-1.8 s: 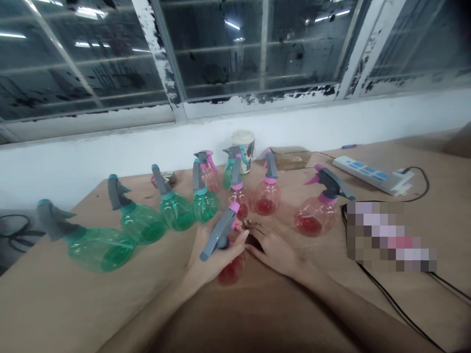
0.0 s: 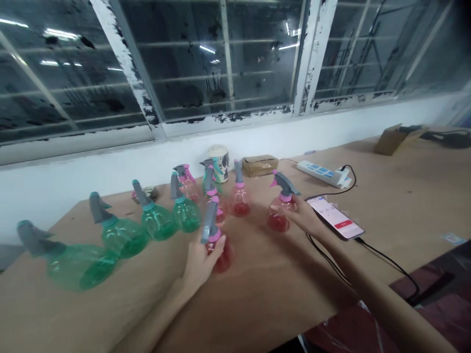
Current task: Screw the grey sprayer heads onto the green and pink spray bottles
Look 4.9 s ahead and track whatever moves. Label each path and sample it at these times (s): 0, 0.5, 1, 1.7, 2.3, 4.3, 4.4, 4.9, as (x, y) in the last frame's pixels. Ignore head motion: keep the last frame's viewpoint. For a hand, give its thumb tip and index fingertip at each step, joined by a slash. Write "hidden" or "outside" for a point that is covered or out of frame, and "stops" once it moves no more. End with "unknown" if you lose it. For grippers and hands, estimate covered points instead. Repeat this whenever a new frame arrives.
pink spray bottle with grey head: (217, 243) (267, 196) (267, 190) (264, 194) stops
pink spray bottle with grey head: (281, 207) (308, 231) (307, 231) (228, 239) (198, 261) (211, 241) stops
left hand: (221, 239)/(220, 230) (277, 193)/(268, 191) (277, 195)/(263, 179) (226, 247)/(217, 214) (207, 245)/(202, 228) (216, 230)/(217, 225) (216, 230)/(217, 225) (216, 230)/(217, 220)
right hand: (277, 208)/(280, 199) (307, 227)/(304, 205) (296, 217)/(292, 201) (217, 258)/(225, 234) (182, 303)/(195, 246) (229, 242)/(221, 232) stops

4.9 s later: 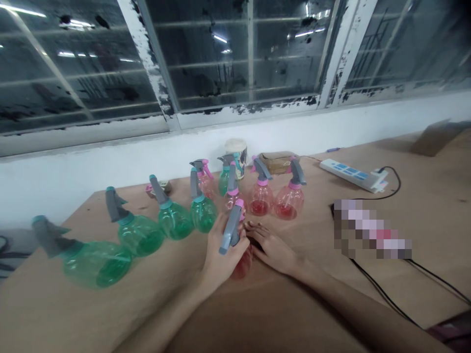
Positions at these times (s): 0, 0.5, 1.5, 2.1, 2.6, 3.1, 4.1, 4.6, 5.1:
left hand: (241, 234)/(242, 222) (251, 236)/(246, 213) (256, 239)/(255, 222) (250, 226)/(247, 228) (241, 220)/(239, 221) (254, 232)/(252, 227) (254, 232)/(253, 229) (254, 227)/(252, 225) (252, 229)/(253, 220)
right hand: (251, 246)/(242, 233) (251, 246)/(242, 232) (251, 246)/(242, 233) (251, 246)/(243, 232) (252, 246)/(243, 233) (252, 246)/(242, 232) (251, 247)/(243, 232) (258, 238)/(245, 230) (247, 288)/(239, 235)

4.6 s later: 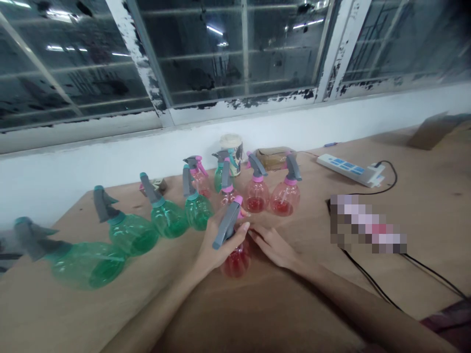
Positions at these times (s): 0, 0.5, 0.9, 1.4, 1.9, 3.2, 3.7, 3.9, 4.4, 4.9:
pink spray bottle with grey head: (233, 247) (235, 248) (237, 247) (237, 247) (236, 247) (236, 246) (236, 246) (236, 248) (250, 255) (326, 210)
left hand: (248, 226)/(246, 224) (246, 228)/(247, 218) (247, 229)/(247, 216) (247, 230)/(247, 217) (248, 227)/(243, 228) (248, 229)/(247, 222) (248, 227)/(246, 222) (248, 229)/(247, 218) (257, 249)/(249, 214) (240, 277)/(241, 253)
right hand: (253, 236)/(241, 228) (241, 287)/(234, 233) (242, 289)/(233, 231) (243, 291)/(232, 228) (240, 287)/(231, 232) (241, 288)/(233, 230) (240, 288)/(234, 233) (240, 288)/(234, 233) (246, 292)/(244, 238) (318, 227)/(322, 208)

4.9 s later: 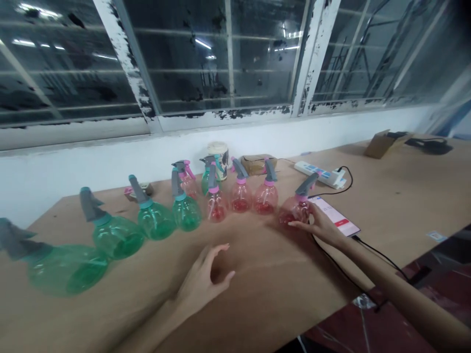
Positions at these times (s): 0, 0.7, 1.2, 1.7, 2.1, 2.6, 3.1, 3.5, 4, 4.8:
pink spray bottle with grey head: (297, 206) (293, 199) (291, 195) stops
green spray bottle with grey head: (59, 265) (59, 265) (59, 265) (12, 344) (194, 279) (241, 260) (228, 266) (225, 266) (225, 259) (232, 252)
left hand: (225, 271)/(226, 249) (119, 309)/(118, 296) (73, 272)/(8, 273) (35, 327)/(17, 309) (202, 294)/(199, 257) (256, 268)/(246, 231) (234, 244)/(237, 224) (232, 243)/(231, 215) (232, 237)/(235, 216) (239, 233)/(237, 224)

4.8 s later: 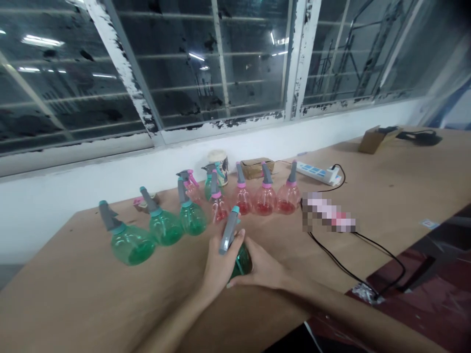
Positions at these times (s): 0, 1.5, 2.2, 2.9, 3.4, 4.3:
left hand: (242, 231)/(240, 224) (237, 240)/(240, 221) (237, 235)/(241, 219) (243, 232)/(240, 223) stops
right hand: (234, 290)/(232, 236) (241, 228)/(241, 227) (242, 229)/(242, 226) (243, 231)/(241, 229) (244, 231)/(242, 230) (241, 243)/(234, 233)

